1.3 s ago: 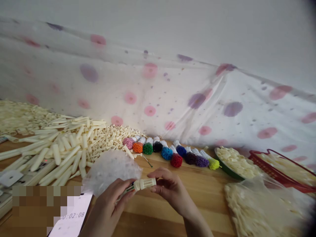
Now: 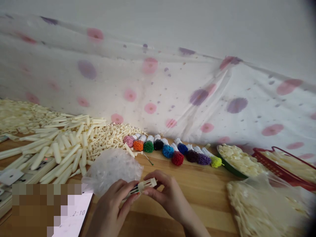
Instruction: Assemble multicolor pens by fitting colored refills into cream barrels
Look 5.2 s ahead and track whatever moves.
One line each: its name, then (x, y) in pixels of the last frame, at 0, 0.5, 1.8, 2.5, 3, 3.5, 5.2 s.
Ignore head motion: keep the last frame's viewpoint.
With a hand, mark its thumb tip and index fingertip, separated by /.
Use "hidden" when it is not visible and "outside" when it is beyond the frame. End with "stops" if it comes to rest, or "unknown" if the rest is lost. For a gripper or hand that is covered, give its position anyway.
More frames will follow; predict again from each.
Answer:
cream multicolor pen: (126, 195) (128, 193) (130, 196) (132, 199) (131, 201) (132, 199) hidden
cream slotted pen cap: (150, 183) (161, 183) (153, 186) (163, 168) (163, 169) (176, 171) hidden
left hand: (134, 193)/(139, 183) (135, 194)/(140, 184) (134, 198)/(141, 185) (135, 183)/(136, 179) (135, 182)/(135, 182) (139, 184)/(138, 184) unknown
right hand: (142, 187)/(145, 186) (159, 185)/(161, 182) (152, 197)/(148, 186) (164, 167)/(160, 172) (165, 165)/(159, 172) (178, 169)/(171, 166) (227, 156)/(230, 153)

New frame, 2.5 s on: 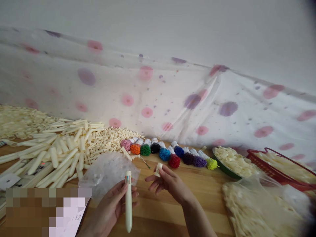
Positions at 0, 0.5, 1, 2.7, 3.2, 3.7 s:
cream multicolor pen: (128, 201) (127, 203) (129, 202) hidden (145, 213) (148, 218)
cream slotted pen cap: (159, 170) (158, 171) (171, 173) hidden hidden hidden
right hand: (159, 169)/(156, 174) (160, 167)/(155, 175) (173, 171)/(167, 168) (222, 158)/(225, 155) (167, 199)/(164, 195) (149, 229)/(154, 222)

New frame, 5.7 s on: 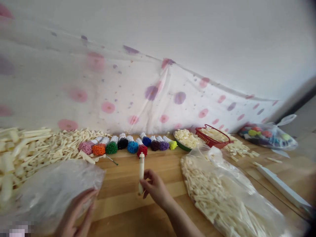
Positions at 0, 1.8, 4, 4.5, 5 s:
cream multicolor pen: (141, 174) (163, 170) stops
right hand: (140, 179)/(142, 179) (195, 160)/(196, 157) (179, 140)/(180, 139) (169, 135)/(170, 135) (115, 186)/(111, 186)

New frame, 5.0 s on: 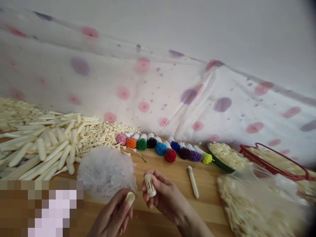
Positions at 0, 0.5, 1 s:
cream slotted pen cap: (150, 185) (141, 188) (143, 192)
left hand: (131, 196)/(133, 209) (129, 199)/(135, 194) (130, 204)/(135, 193)
right hand: (153, 177)/(147, 177) (142, 185)/(138, 185) (145, 194)/(144, 191)

